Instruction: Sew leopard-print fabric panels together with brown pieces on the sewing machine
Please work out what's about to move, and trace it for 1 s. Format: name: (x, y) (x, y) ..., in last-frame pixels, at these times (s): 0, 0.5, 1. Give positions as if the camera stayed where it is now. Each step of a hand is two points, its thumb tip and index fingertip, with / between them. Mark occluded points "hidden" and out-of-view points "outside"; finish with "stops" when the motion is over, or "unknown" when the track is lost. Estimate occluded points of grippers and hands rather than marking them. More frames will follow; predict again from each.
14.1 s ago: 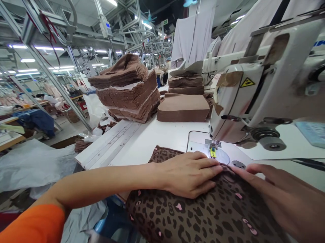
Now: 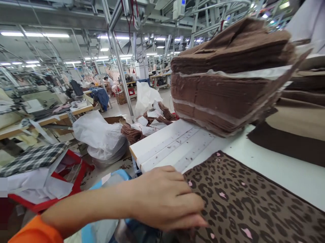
leopard-print fabric panel: (239, 206) outside (255, 239)
left hand: (208, 226)/(196, 207) outside/(309, 205) (312, 222)/(308, 196)

